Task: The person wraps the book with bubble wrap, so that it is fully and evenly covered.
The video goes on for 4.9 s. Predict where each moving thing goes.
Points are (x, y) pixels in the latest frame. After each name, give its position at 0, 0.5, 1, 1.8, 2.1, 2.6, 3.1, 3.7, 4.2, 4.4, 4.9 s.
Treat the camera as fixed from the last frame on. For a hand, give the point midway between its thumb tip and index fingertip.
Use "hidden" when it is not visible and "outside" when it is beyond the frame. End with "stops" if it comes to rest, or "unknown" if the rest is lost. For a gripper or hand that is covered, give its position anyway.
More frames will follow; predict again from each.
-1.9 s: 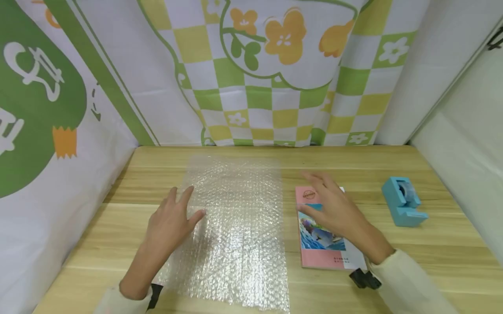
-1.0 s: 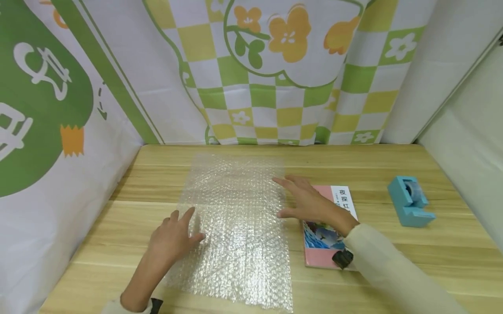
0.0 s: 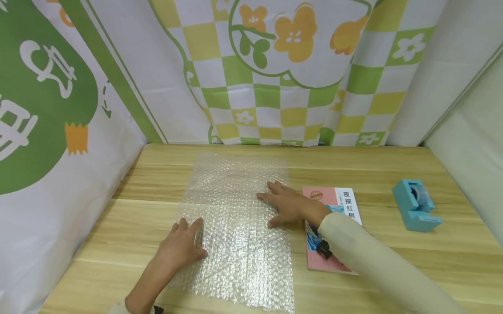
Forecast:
clear bubble wrap sheet: (235, 223) (235, 223) (235, 223) (233, 222) (234, 221) (237, 220) (245, 214) stops
left hand: (208, 235) (207, 232) (205, 226) (203, 218) (204, 216) (204, 216) (214, 209) (247, 205) (272, 202) (279, 201) (296, 213)
right hand: (265, 208) (269, 211) (270, 216) (267, 222) (267, 221) (270, 221) (283, 213) (325, 201) (354, 202) (360, 205) (368, 213)

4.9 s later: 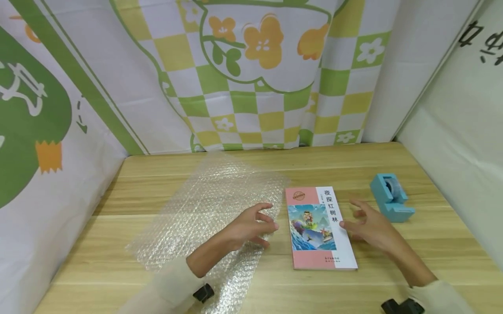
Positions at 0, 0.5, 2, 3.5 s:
pink illustrated paperback book: (318, 227) (318, 227) (322, 224) (329, 218)
left hand: (278, 214) (289, 217) (290, 216) (300, 220)

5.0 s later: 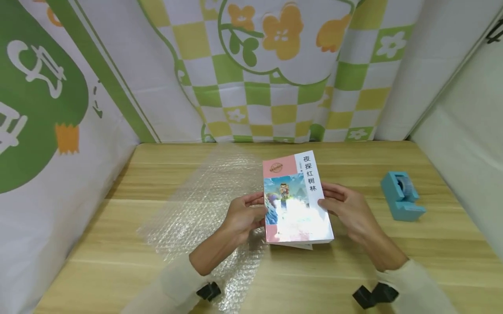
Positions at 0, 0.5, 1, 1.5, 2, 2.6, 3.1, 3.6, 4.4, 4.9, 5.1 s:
clear bubble wrap sheet: (216, 212) (216, 212) (216, 212) (216, 212) (216, 212) (216, 212) (216, 212) (216, 212) (216, 212) (216, 212) (195, 249)
pink illustrated paperback book: (296, 198) (276, 195) (250, 194) (234, 194) (227, 198) (227, 202) stops
left hand: (271, 202) (252, 198) (229, 196) (215, 196) (210, 199) (209, 202) (208, 201) (210, 200) stops
right hand: (321, 191) (302, 189) (276, 188) (260, 190) (253, 194) (251, 200) (250, 201) (249, 200) (226, 262) (223, 282) (227, 291)

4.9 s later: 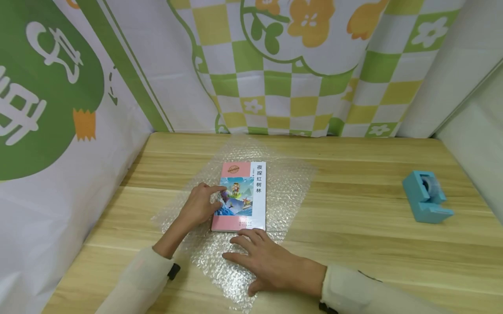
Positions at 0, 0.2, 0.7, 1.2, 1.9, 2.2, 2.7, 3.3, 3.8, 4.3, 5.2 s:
clear bubble wrap sheet: (218, 248) (220, 248) (220, 246) (227, 236) (234, 224) (236, 221) (237, 218) (237, 218) (238, 218) (238, 218) (261, 214)
left hand: (227, 196) (227, 195) (227, 196) (227, 196) (228, 197) (228, 195) (227, 189) (231, 196) (231, 197) (236, 194) (237, 199)
right hand: (239, 276) (243, 285) (240, 272) (243, 231) (248, 209) (250, 202) (250, 196) (251, 195) (251, 196) (250, 189) (259, 152)

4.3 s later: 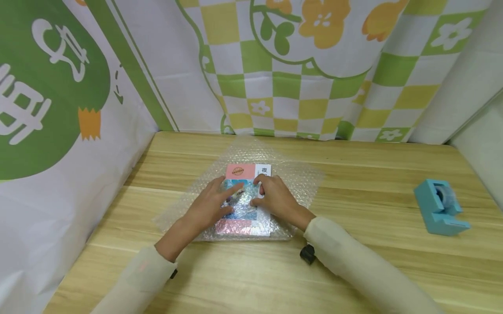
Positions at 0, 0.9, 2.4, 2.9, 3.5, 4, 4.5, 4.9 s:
clear bubble wrap sheet: (242, 222) (266, 219) (268, 216) (266, 216) (265, 217) (263, 218) stops
right hand: (255, 193) (265, 155) (257, 146) (258, 157) (257, 175) (258, 182) (256, 189) (251, 192)

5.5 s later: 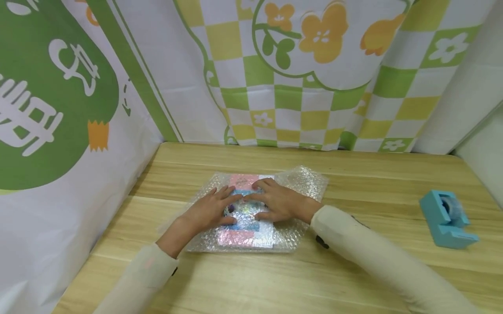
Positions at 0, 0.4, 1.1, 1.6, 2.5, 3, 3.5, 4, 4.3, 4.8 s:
clear bubble wrap sheet: (261, 229) (264, 227) (279, 218) (279, 218) (274, 220) (264, 224) (257, 227) stops
right hand: (253, 207) (268, 194) (319, 179) (326, 179) (298, 183) (274, 182) (258, 188) (253, 193) (251, 194) (252, 200)

